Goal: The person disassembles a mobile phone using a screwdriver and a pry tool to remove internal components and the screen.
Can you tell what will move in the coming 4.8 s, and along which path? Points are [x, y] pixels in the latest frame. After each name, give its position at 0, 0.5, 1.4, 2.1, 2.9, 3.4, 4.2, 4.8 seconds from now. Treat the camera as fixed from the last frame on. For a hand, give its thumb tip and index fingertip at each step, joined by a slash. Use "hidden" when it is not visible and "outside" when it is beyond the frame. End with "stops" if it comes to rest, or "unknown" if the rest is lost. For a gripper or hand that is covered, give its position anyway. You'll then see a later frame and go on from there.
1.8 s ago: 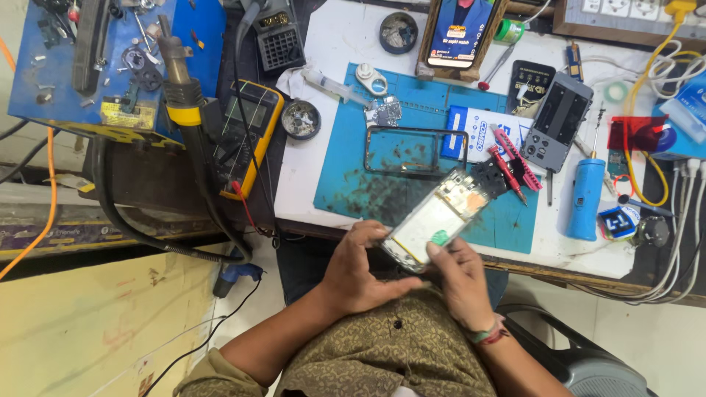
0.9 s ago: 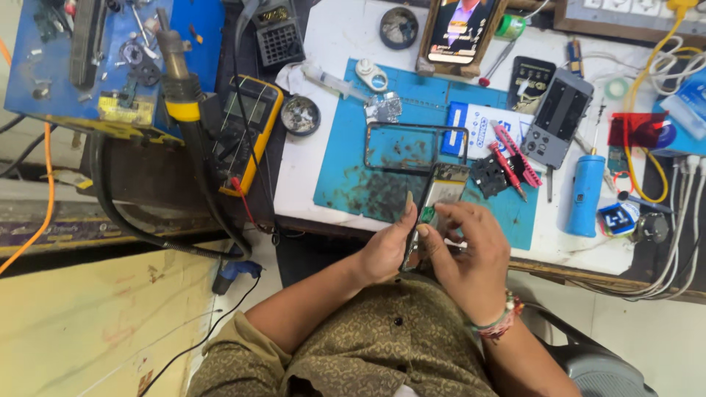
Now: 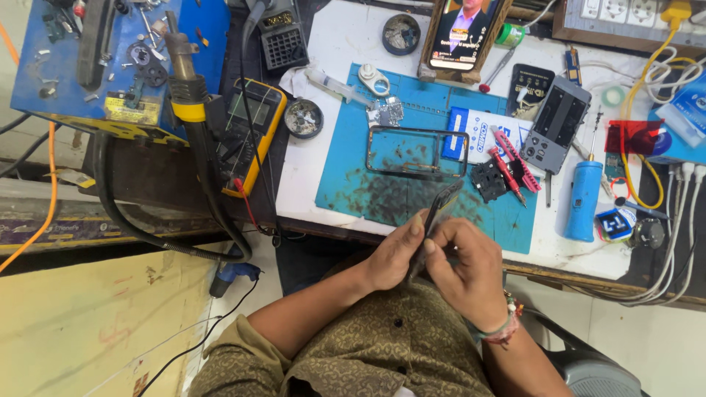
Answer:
phone chassis (metal mid-frame): [430, 229] [415, 250] [401, 262] [413, 210] [434, 238] [436, 243] [430, 228] [417, 197]
silver phone battery with yellow edges: [432, 229] [426, 233] [494, 227] [554, 179] stops
left hand: [417, 225]/[452, 211] [405, 225]/[446, 206] [373, 197]/[436, 211] [348, 207]/[389, 163] [410, 214]/[439, 235] [410, 219]/[452, 236] [404, 210]/[455, 222] [398, 197]/[428, 176]
right hand: [430, 244]/[440, 245] [407, 271]/[425, 272] [525, 221]/[525, 240] [454, 231]/[447, 213] [442, 226]/[451, 220] [440, 229]/[448, 227] [439, 242]/[443, 244] [400, 262]/[433, 212]

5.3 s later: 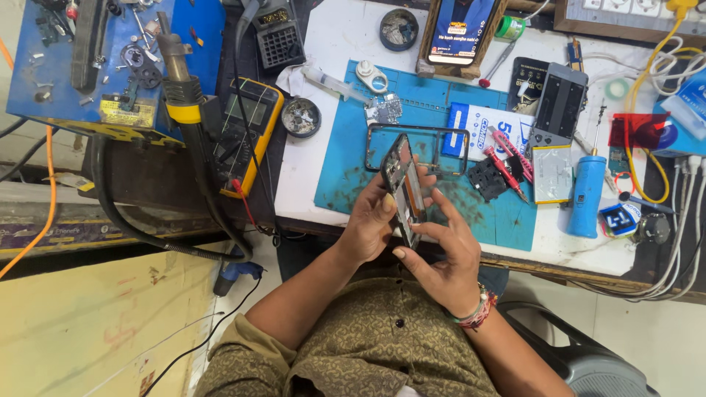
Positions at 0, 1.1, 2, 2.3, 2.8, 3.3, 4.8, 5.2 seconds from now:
phone chassis (metal mid-frame): [403, 192] [397, 189] [434, 219] [423, 212] [412, 205] [419, 207] [428, 205] [425, 210]
phone screen with green backing: hidden hidden [442, 221] [430, 212] [421, 205] [423, 207] [439, 206] [425, 210]
pink blade pry tool: [514, 157] [514, 157] [510, 147] [591, 131] [534, 218] [510, 207] [554, 219] [549, 234]
hollow black phone bezel: [417, 149] [417, 149] [417, 149] [414, 144] [408, 118] stops
left hand: [389, 201]/[410, 161] [408, 201]/[395, 161] [432, 251]/[458, 192] [425, 242]/[428, 172] [417, 236]/[413, 171] [418, 235]/[414, 173] [429, 223]/[438, 187] [454, 225]/[453, 214]
right hand: [396, 249]/[415, 224] [419, 240]/[421, 225] [500, 148]/[507, 139] [594, 129]/[597, 121] [505, 209]/[507, 199] [477, 195]/[478, 184] [507, 212]/[505, 201] [496, 227]/[496, 216]

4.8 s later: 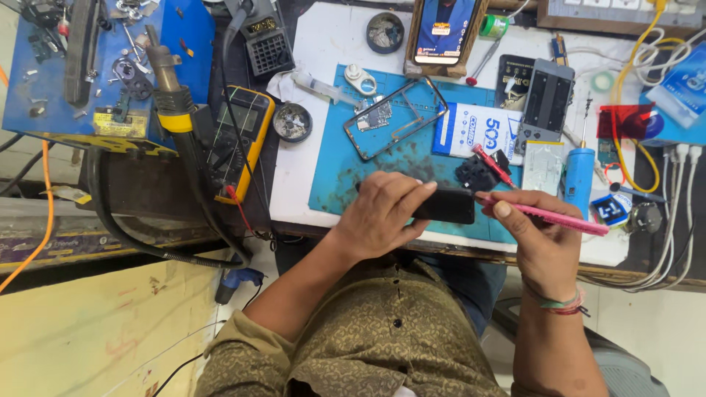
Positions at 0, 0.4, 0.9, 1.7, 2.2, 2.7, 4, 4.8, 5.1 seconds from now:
phone chassis (metal mid-frame): [421, 203] [418, 207] [415, 214] [420, 220] [417, 208] [401, 201] [418, 205] [462, 191] [461, 190]
phone screen with green backing: [432, 204] [418, 207] [415, 214] [420, 221] [415, 209] [398, 202] [381, 225] [355, 194] [356, 192]
pink blade pry tool: [544, 214] [538, 227] [533, 232] [538, 263] [515, 261] [468, 259] [449, 239] [516, 209] [507, 206]
left hand: [423, 221]/[430, 185] [448, 223]/[445, 211] [447, 237]/[433, 212] [451, 242]/[414, 207] [438, 228]/[395, 189] [401, 190]/[375, 182] [387, 221]/[397, 187] [304, 170]/[337, 151] [304, 167]/[338, 150]
right hand: [500, 208]/[498, 197] [489, 223]/[488, 213] [481, 230]/[480, 220] [477, 254]/[478, 245] [461, 242]/[465, 230] [428, 234]/[435, 226] [435, 225]/[443, 221] [515, 204]/[514, 219] [511, 206]/[515, 212]

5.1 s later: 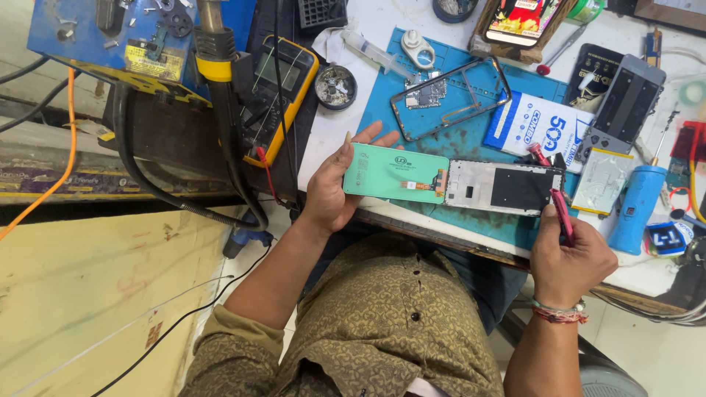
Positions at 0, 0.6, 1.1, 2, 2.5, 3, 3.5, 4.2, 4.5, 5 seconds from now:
phone chassis (metal mid-frame): [504, 187] [503, 186] [504, 189] [496, 190] [496, 188] [500, 193] [472, 224] [475, 199] [478, 203] [475, 196]
phone screen with green backing: [396, 174] [395, 174] [397, 176] [391, 176] [354, 151] [383, 17] [381, 11] stops
pink blade pry tool: [561, 214] [561, 212] [590, 191] [584, 177] stops
blue electric rotary screwdriver tool: [637, 210] [637, 210] [637, 210] [637, 210] [637, 210] [637, 210] [637, 210] [651, 195] [678, 211] [611, 248]
left hand: [344, 139]/[380, 126] [343, 143]/[380, 129] [344, 144]/[382, 134] [339, 140]/[369, 142] [290, 115]/[320, 110] [387, 39]/[349, 21] [458, 186]/[479, 198] [437, 201]/[490, 183] [431, 193]/[494, 183] [429, 188]/[491, 177]
right hand: [554, 211]/[556, 219] [552, 209]/[556, 218] [580, 202]/[621, 193] [467, 213]/[509, 164] [473, 210]/[516, 172] [473, 214]/[517, 178] [459, 254]/[489, 215] [634, 200]/[669, 192] [657, 213]/[689, 202] [626, 239]/[618, 212]

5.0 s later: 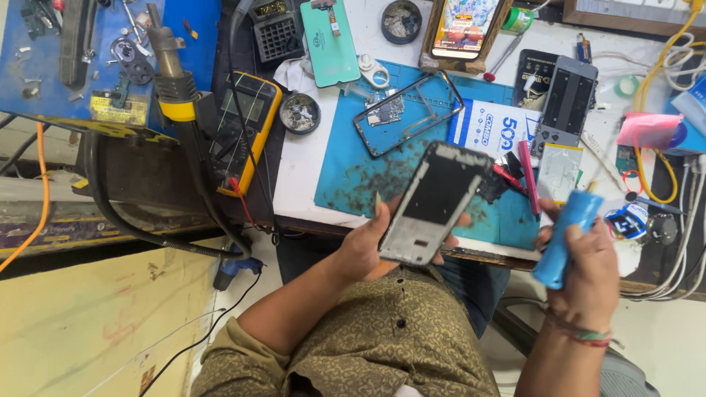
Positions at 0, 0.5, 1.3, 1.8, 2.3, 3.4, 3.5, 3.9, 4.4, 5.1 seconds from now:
phone chassis (metal mid-frame): [435, 203] [372, 147] [371, 153] [370, 150] [370, 150] [380, 155] [381, 155] [386, 164] [392, 174] [400, 182]
blue electric rotary screwdriver tool: [567, 238] [455, 262] [442, 267] [437, 270] [433, 271] [424, 260] [424, 260] [419, 260] [417, 264] [421, 271]
left hand: [383, 200]/[443, 184] [360, 175]/[391, 125] [361, 182]/[388, 134] [365, 180]/[384, 127] [368, 178]/[381, 124] [380, 190]/[389, 128] [383, 192]/[390, 128] [389, 208]/[395, 135] [389, 226]/[407, 149] [398, 235]/[412, 154]
right hand: [577, 228]/[571, 204] [442, 269]/[457, 243] [431, 272]/[445, 250] [426, 279]/[440, 253] [423, 280]/[435, 253] [417, 272]/[425, 245] [415, 271]/[424, 244] [410, 270]/[419, 242] [409, 276]/[419, 245] [412, 282]/[420, 251]

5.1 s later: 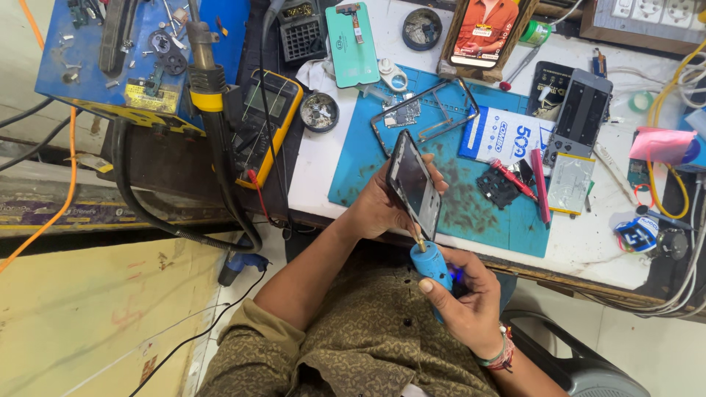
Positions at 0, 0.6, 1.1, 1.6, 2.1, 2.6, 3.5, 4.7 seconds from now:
phone chassis (metal mid-frame): [415, 185] [419, 184] [417, 182] [407, 172] [398, 166] [401, 166] [406, 177] [386, 144]
blue electric rotary screwdriver tool: [432, 272] [436, 279] [433, 283] [425, 284] [423, 284] [424, 284] [445, 283] [446, 268]
left hand: [412, 235]/[429, 158] [424, 232]/[426, 155] [434, 221]/[420, 151] [438, 200]/[406, 144] [433, 183]/[398, 138] [427, 186]/[393, 140] [438, 189]/[401, 153] [330, 136]/[415, 122]
right hand: [423, 283]/[432, 253] [428, 290]/[439, 260] [422, 296]/[433, 262] [416, 296]/[424, 265] [416, 297]/[422, 267] [416, 297]/[422, 266] [452, 281]/[443, 250] [432, 275]/[451, 248]

